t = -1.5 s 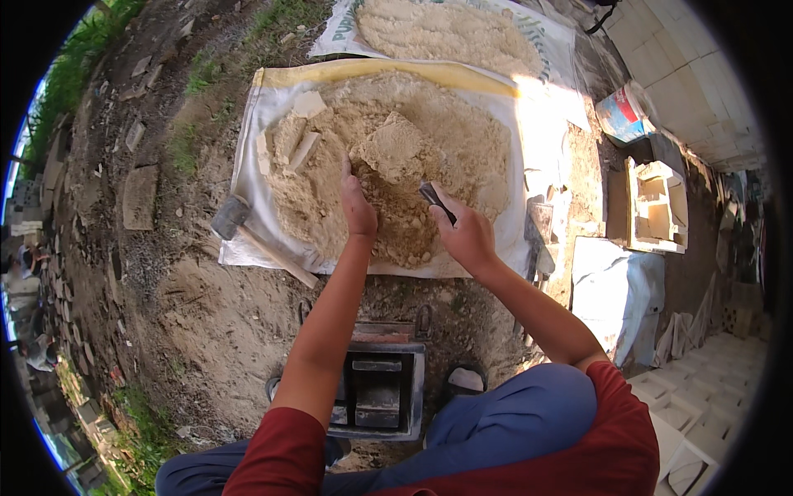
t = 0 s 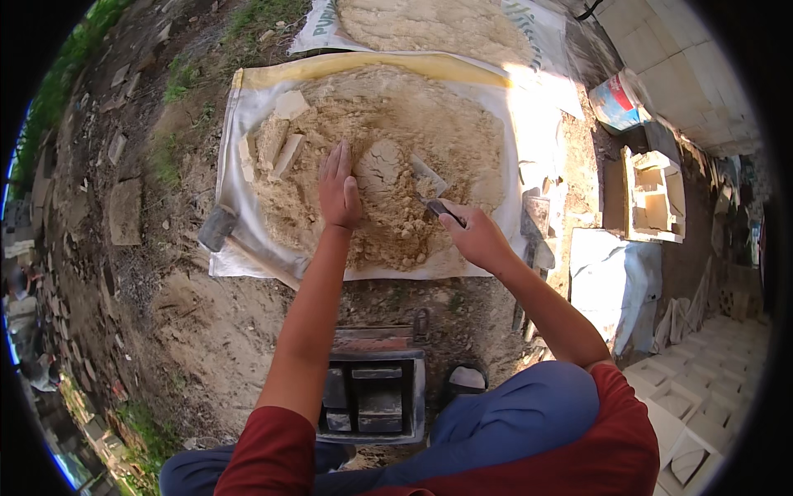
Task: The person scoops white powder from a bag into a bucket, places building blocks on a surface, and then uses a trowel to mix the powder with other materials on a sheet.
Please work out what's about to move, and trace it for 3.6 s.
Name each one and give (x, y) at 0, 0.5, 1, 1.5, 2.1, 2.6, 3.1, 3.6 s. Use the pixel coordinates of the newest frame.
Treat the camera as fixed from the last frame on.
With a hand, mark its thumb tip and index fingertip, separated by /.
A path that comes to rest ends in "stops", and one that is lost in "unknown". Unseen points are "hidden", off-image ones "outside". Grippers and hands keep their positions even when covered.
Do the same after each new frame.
black-handled trowel: (419, 184) (390, 182) (404, 178) (407, 168) (402, 174) (400, 181) (417, 192) (405, 197)
left hand: (351, 174)/(344, 141) (358, 173)/(353, 141) (328, 168)/(328, 137) (347, 170)/(352, 145) (325, 193)/(339, 175) (339, 211)/(354, 195) (331, 223)/(350, 206) (326, 282)/(337, 255)
right hand: (442, 216)/(439, 206) (413, 208)/(409, 195) (432, 207)/(427, 194) (431, 201)/(429, 187) (438, 200)/(435, 193) (433, 207)/(431, 200) (443, 219)/(442, 205) (439, 218)/(435, 208)

